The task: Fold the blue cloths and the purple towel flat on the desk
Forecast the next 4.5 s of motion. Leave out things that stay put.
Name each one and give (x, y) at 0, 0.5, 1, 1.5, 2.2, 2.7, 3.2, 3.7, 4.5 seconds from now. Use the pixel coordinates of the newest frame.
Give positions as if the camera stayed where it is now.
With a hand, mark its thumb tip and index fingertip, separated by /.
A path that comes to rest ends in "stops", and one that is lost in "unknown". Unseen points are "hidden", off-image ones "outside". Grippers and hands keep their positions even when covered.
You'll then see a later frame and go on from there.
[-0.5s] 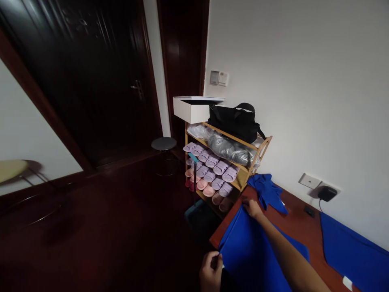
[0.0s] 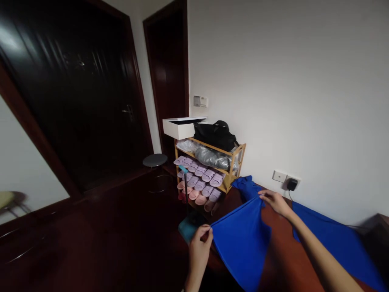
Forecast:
blue cloth: (242, 241) (289, 242) (327, 288) (325, 278) outside (272, 260) (269, 258) stops
left hand: (212, 228)/(211, 229) (244, 192)/(238, 190) (272, 225)/(266, 220) (274, 211)/(268, 210) (295, 256)/(300, 265) (235, 249)/(234, 249) (232, 254)/(233, 254) (246, 248)/(247, 239) (294, 250)/(294, 238)
right hand: (260, 196)/(257, 195) (371, 231)/(348, 220) outside outside (370, 243)/(353, 225) (264, 241)/(259, 229) outside/(311, 291) (303, 252)/(304, 243) (298, 251)/(302, 243)

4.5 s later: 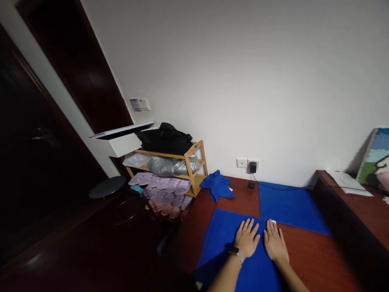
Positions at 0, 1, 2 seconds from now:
left hand: (259, 235)/(258, 223) (257, 237)/(255, 223) (220, 227)/(217, 216)
right hand: (265, 232)/(268, 222) (265, 232)/(267, 222) (266, 247)/(270, 235)

